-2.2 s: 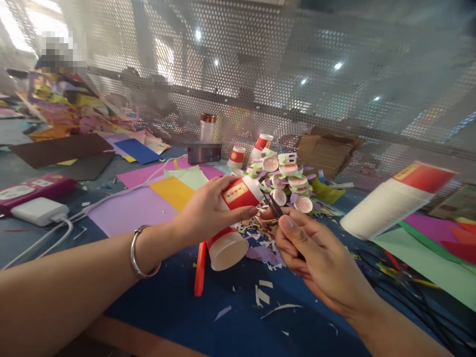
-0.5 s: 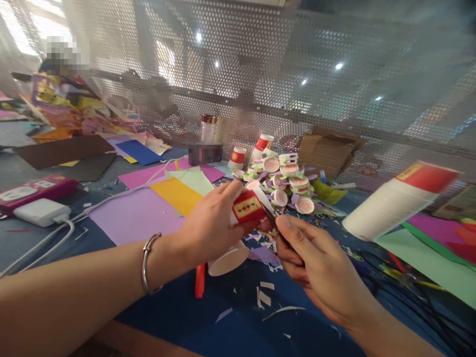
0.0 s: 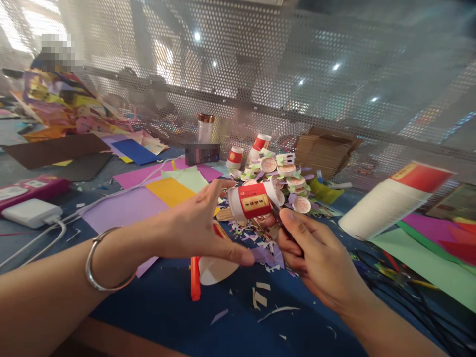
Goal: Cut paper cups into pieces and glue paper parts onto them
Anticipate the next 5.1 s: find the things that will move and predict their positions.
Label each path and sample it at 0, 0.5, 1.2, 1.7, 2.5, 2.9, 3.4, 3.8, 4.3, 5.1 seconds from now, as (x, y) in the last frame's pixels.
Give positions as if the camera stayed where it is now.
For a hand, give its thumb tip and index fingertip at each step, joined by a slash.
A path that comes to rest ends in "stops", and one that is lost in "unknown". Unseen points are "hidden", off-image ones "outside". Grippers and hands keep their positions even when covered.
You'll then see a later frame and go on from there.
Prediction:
red and white paper cup: (254, 200) (275, 188) (263, 195) (251, 209) (247, 223) (247, 223) (248, 221) (249, 221) (249, 223) (247, 216)
red and white paper cup: (217, 258) (207, 221) (199, 190) stops
small dark scissors: (277, 214) (303, 212) (286, 212) (279, 218) (274, 229) (274, 229) (272, 227) stops
right hand: (281, 209)/(278, 234) (303, 199)/(290, 216) (290, 209)/(281, 230) (283, 217)/(280, 241) (274, 219)/(274, 249) (275, 219)/(278, 252) (274, 222)/(276, 252) (275, 222)/(277, 254) (275, 225)/(276, 256) (272, 227)/(276, 258)

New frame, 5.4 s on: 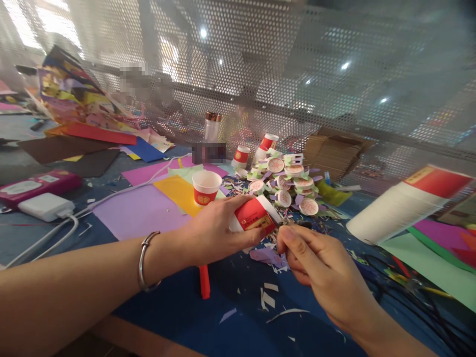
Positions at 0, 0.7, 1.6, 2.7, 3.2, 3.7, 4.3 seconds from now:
red and white paper cup: (255, 217) (257, 217) (250, 227) (250, 231) (249, 230) (246, 224) (247, 224)
small dark scissors: (277, 228) (276, 231) (275, 235) (274, 237) (271, 237) (269, 236) (267, 235)
left hand: (268, 233)/(259, 219) (259, 235)/(259, 195) (275, 248)/(267, 234) (265, 255)/(257, 243) (265, 255)/(259, 241) (259, 252)/(246, 229) (258, 250)/(243, 226)
right hand: (280, 227)/(283, 257) (279, 228)/(281, 256) (282, 233)/(283, 264) (277, 238)/(286, 268) (273, 237)/(282, 268) (271, 237)/(275, 267) (269, 235)/(272, 265)

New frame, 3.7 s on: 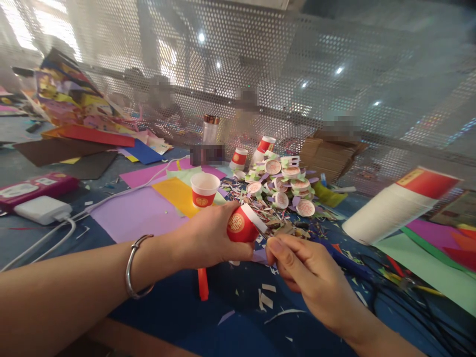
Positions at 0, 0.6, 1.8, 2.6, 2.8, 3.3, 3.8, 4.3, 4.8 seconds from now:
red and white paper cup: (244, 226) (245, 226) (249, 222) (251, 223) (251, 223) (252, 224) (251, 224) (249, 234) (245, 240)
small dark scissors: (266, 238) (265, 237) (276, 235) (275, 236) (275, 236) (274, 237) (272, 233) (274, 237) (270, 239)
left hand: (257, 254)/(244, 231) (256, 252)/(241, 228) (264, 236)/(261, 210) (262, 247)/(256, 202) (264, 247)/(262, 203) (258, 246)/(259, 197) (255, 243)/(256, 194) (262, 237)/(261, 246) (268, 256)/(259, 247)
right hand: (268, 239)/(272, 268) (267, 236)/(269, 266) (283, 236)/(281, 268) (279, 237)/(280, 268) (280, 237)/(282, 267) (277, 237)/(278, 267) (275, 234)/(277, 264) (279, 235)/(285, 268) (273, 239)/(284, 270)

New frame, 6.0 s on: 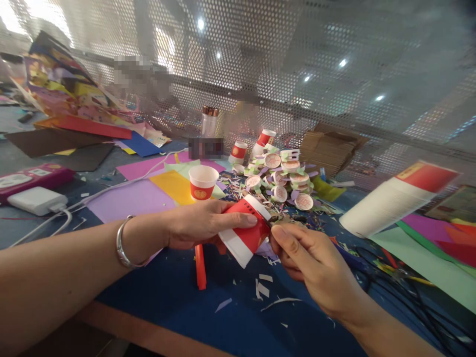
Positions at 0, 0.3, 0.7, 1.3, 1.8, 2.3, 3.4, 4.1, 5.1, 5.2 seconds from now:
red and white paper cup: (244, 229) (244, 229) (242, 231) (243, 233) (246, 231) (248, 230) (247, 222) (250, 234) (251, 249) (251, 251)
left hand: (266, 228)/(253, 232) (266, 226)/(251, 234) (268, 227)/(257, 236) (264, 238)/(249, 237) (268, 239)/(246, 230) (268, 241)/(253, 230) (260, 249)/(256, 228) (269, 222)/(264, 230) (266, 242)/(244, 245) (266, 236)/(247, 229)
right hand: (274, 226)/(283, 259) (272, 228)/(282, 259) (272, 229)/(283, 261) (266, 232)/(279, 261) (266, 233)/(284, 263) (267, 232)/(284, 262) (270, 237)/(270, 254) (273, 234)/(279, 257) (269, 235)/(291, 264) (269, 235)/(289, 264)

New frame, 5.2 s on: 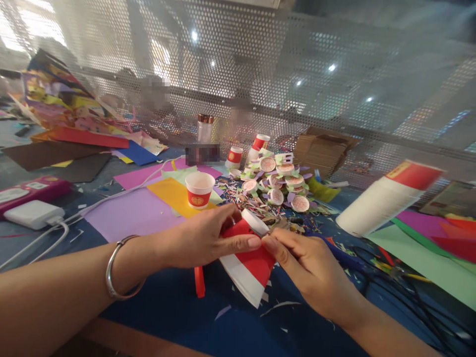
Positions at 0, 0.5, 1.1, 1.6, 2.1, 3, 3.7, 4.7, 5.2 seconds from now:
red and white paper cup: (248, 256) (238, 270) (236, 252) (234, 226) (264, 219) (256, 194) (265, 197) (266, 201) (263, 202)
small dark scissors: (263, 238) (259, 253) (262, 253) (281, 232) (304, 215) (292, 213) (266, 232) stops
left hand: (262, 241)/(245, 234) (254, 249)/(255, 227) (250, 249)/(250, 219) (238, 207)/(244, 203) (242, 209)/(245, 207) (256, 214)/(248, 207) (265, 226)/(262, 212) (271, 229)/(263, 227) (270, 231)/(262, 231)
right hand: (265, 239)/(286, 267) (255, 258)/(264, 275) (256, 261)/(271, 269) (269, 237)/(281, 244) (281, 219)/(292, 222) (287, 220)/(285, 230) (269, 236)/(265, 256) (272, 227)/(270, 258) (270, 226)/(273, 257)

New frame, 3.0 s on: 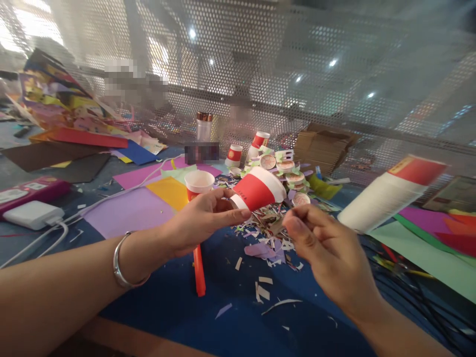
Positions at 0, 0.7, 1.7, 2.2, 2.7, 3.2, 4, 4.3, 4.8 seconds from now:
red and white paper cup: (256, 191) (265, 195) (265, 199) (262, 199) (266, 196) (258, 195) (260, 194) (261, 194) (253, 191)
small dark scissors: (292, 210) (266, 230) (267, 229) (267, 229) (267, 228) (265, 228) (265, 225) (265, 227) (266, 229)
left hand: (255, 211)/(248, 204) (264, 223)/(262, 210) (271, 227)/(262, 225) (270, 229)/(261, 229) (268, 229)/(263, 219) (268, 234)/(252, 229) (263, 216)/(256, 213) (265, 219)/(257, 213) (269, 230)/(258, 209)
right hand: (287, 217)/(285, 228) (268, 234)/(265, 254) (272, 225)/(270, 256) (270, 223)/(273, 255) (271, 225)/(275, 256) (268, 225)/(277, 257) (270, 226)/(277, 258) (270, 227)/(276, 259) (270, 228)/(282, 260)

